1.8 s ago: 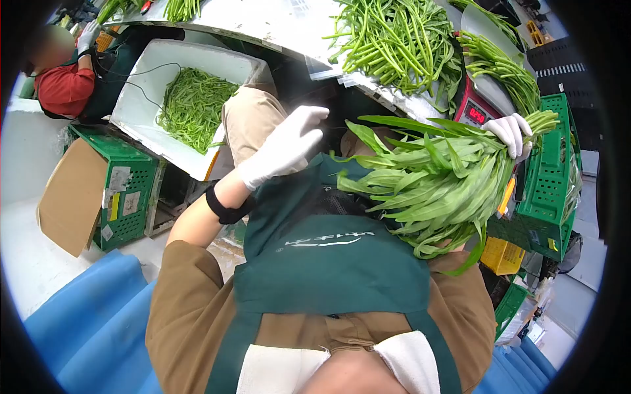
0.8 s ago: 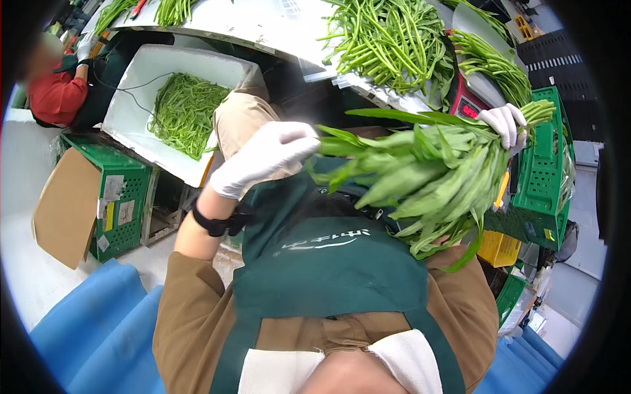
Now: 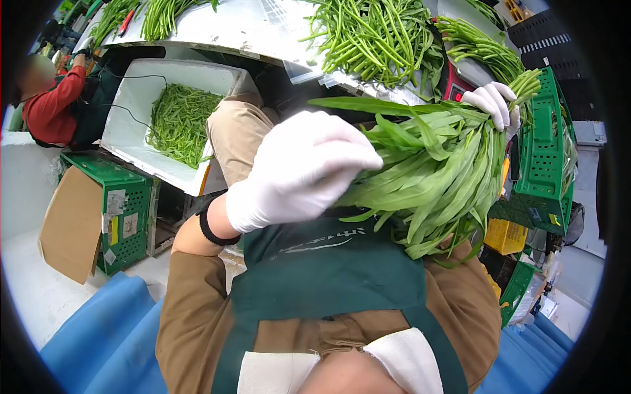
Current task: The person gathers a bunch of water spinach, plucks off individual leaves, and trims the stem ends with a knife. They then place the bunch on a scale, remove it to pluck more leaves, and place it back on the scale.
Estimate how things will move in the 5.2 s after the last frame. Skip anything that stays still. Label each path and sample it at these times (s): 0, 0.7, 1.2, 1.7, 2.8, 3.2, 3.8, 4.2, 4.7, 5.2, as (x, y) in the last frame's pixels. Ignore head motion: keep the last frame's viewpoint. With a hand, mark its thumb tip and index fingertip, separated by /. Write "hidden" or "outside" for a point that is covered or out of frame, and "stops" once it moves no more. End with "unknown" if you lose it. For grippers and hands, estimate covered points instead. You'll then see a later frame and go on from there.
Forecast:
bunch of water spinach: (444, 158) (453, 149) (442, 146) (351, 98) (389, 112) (402, 115) (411, 113) (420, 86) (435, 79) (383, 121)
left hand: (350, 159)/(373, 160) (367, 162)/(359, 145) (181, 73)/(176, 68) (329, 109)/(349, 98) (318, 136)/(355, 141) (319, 189)/(359, 166) (330, 192)/(351, 165) (286, 158)/(300, 141) (268, 66)/(265, 38) (415, 99)/(397, 52)
right hand: (522, 113)/(517, 102) (516, 109)/(513, 102) (515, 103)/(510, 92) (421, 20)/(414, 26) (450, 55)/(443, 53) (467, 58)/(460, 51) (475, 58)/(469, 50) (488, 40)/(476, 32) (443, 36)/(435, 23) (367, 92)/(367, 65)

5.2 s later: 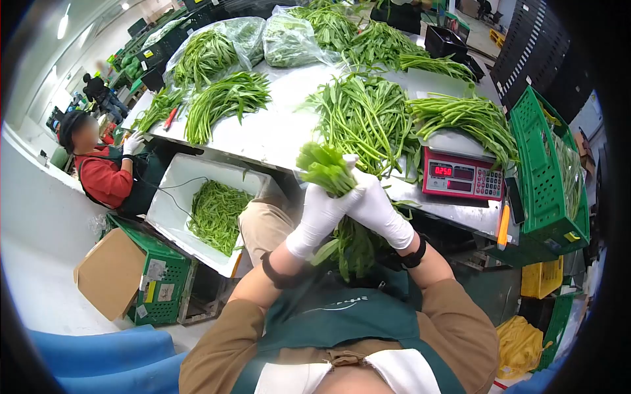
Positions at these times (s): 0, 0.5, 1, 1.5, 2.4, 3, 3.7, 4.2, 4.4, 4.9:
bunch of water spinach: (345, 212) (356, 216) (356, 218) (341, 223) (332, 244) (372, 219) (309, 216) (280, 227) (260, 231) (262, 237)
small bunch of water spinach: hidden hidden (362, 186) (367, 190) (395, 190) (503, 97) (462, 111) stops
left hand: (364, 190)/(350, 158) (349, 194)/(361, 175) (346, 191)/(343, 173) (334, 192)/(327, 179) (332, 236)/(346, 241) (349, 198)/(356, 197) (284, 177)/(294, 176) (301, 173)/(315, 176) (288, 180)/(294, 185) (278, 182)/(285, 185)
right hand: (332, 193)/(331, 173) (352, 197)/(344, 185) (355, 201)/(350, 186) (354, 194)/(352, 179) (407, 164)/(397, 159) (460, 91)/(461, 81) (586, 198)/(578, 198) (306, 127)/(320, 103) (271, 183)/(283, 163) (353, 71)/(377, 78)

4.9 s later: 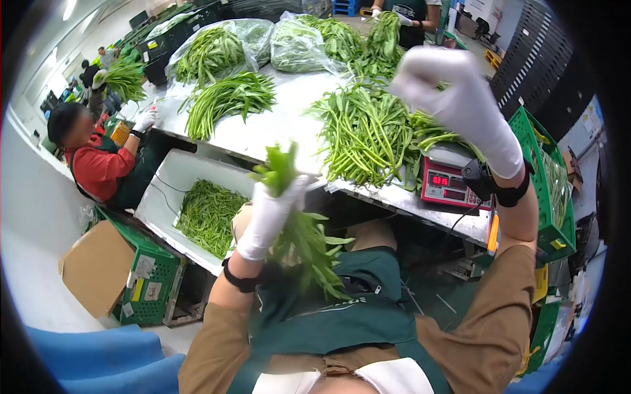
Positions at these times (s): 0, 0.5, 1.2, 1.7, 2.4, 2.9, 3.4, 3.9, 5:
bunch of water spinach: (296, 227) (281, 178) (342, 168) (292, 80) (250, 103) stops
bunch of water spinach: hidden hidden hidden hidden (362, 124) (369, 133) (374, 129) (371, 133) (369, 140)
left hand: (304, 176)/(309, 180) (325, 107)/(329, 107) (294, 213)/(264, 142) (262, 104)/(262, 98) (282, 130)/(280, 112) (344, 138)/(334, 142) (352, 154)/(342, 147) (357, 160)/(352, 156) (351, 144)/(350, 144)
right hand: (401, 81)/(416, 90) (314, 209)/(293, 133) (317, 183)/(314, 181) (313, 141)/(291, 106) (381, 223)/(380, 198) (367, 173)/(379, 151) (378, 182)/(379, 166) (368, 155)/(384, 139) (374, 158)/(378, 153)

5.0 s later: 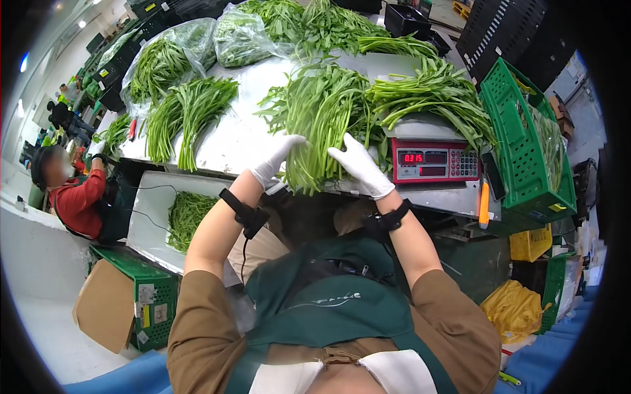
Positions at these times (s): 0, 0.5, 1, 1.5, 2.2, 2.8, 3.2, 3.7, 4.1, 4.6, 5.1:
bunch of water spinach: (317, 133) (318, 133) (320, 134) (321, 133) (314, 125) (303, 141) (300, 141) (298, 142) (299, 139) (300, 122) (262, 158)
left hand: (302, 139)/(303, 138) (311, 141)/(316, 142) (312, 140)/(320, 147) (315, 148)/(319, 142) (288, 131)/(297, 128) (299, 154)/(303, 151) (304, 157)/(302, 151) (288, 151)/(299, 154) (296, 146)/(308, 146) (303, 169)/(299, 159) (286, 178)/(298, 173)
right hand: (330, 150)/(335, 141) (324, 151)/(333, 137) (324, 157)/(319, 149) (328, 155)/(323, 151) (335, 140)/(327, 133) (321, 156)/(308, 160) (319, 154)/(313, 156) (321, 175)/(314, 164) (298, 190)/(297, 162) (300, 176)/(303, 148) (296, 200)/(296, 175)

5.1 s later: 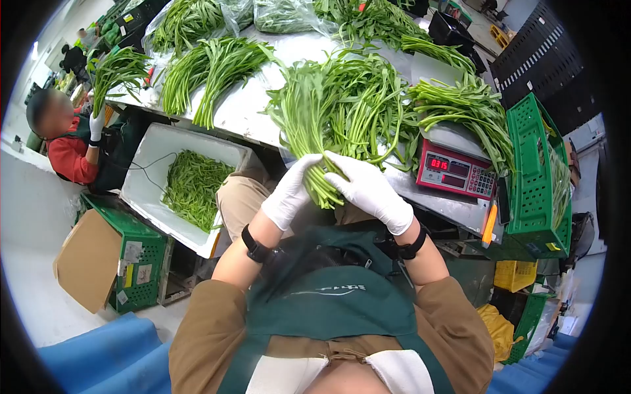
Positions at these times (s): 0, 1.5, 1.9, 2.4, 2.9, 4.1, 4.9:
bunch of water spinach: (304, 128) (295, 136) (299, 144) (298, 139) (290, 141) (293, 150) (304, 156)
left hand: (317, 155)/(329, 152) (309, 171)/(319, 171) (309, 176)/(316, 182) (298, 176)/(312, 168) (292, 169)/(315, 161) (315, 196)/(320, 186) (314, 197)/(333, 180)
right hand: (329, 180)/(331, 154) (322, 194)/(325, 188) (329, 201)/(334, 199) (451, 140)/(445, 145) (306, 242)/(305, 208) (328, 177)/(328, 152) (351, 195)/(351, 191)

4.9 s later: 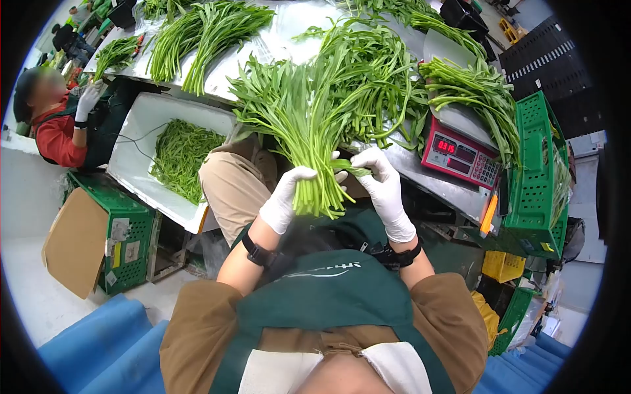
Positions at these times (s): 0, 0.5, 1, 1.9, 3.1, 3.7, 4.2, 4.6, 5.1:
bunch of water spinach: (304, 126) (304, 128) (301, 128) (275, 127) (291, 112) (291, 111) (313, 108) (339, 106) (333, 124)
left hand: (313, 172)/(335, 154) (319, 170)/(336, 156) (324, 169)/(336, 157) (305, 171)/(316, 161) (322, 159)/(327, 132) (325, 167)/(334, 141) (344, 177)/(353, 147) (359, 189)/(367, 168) (356, 208)/(370, 179)
right hand: (355, 172)/(355, 168) (356, 174)/(355, 165) (341, 183)/(339, 172) (307, 145)/(307, 129) (351, 193)/(354, 184) (344, 208)/(344, 175) (370, 204)/(370, 201) (322, 157)/(315, 141) (363, 124)/(369, 102)

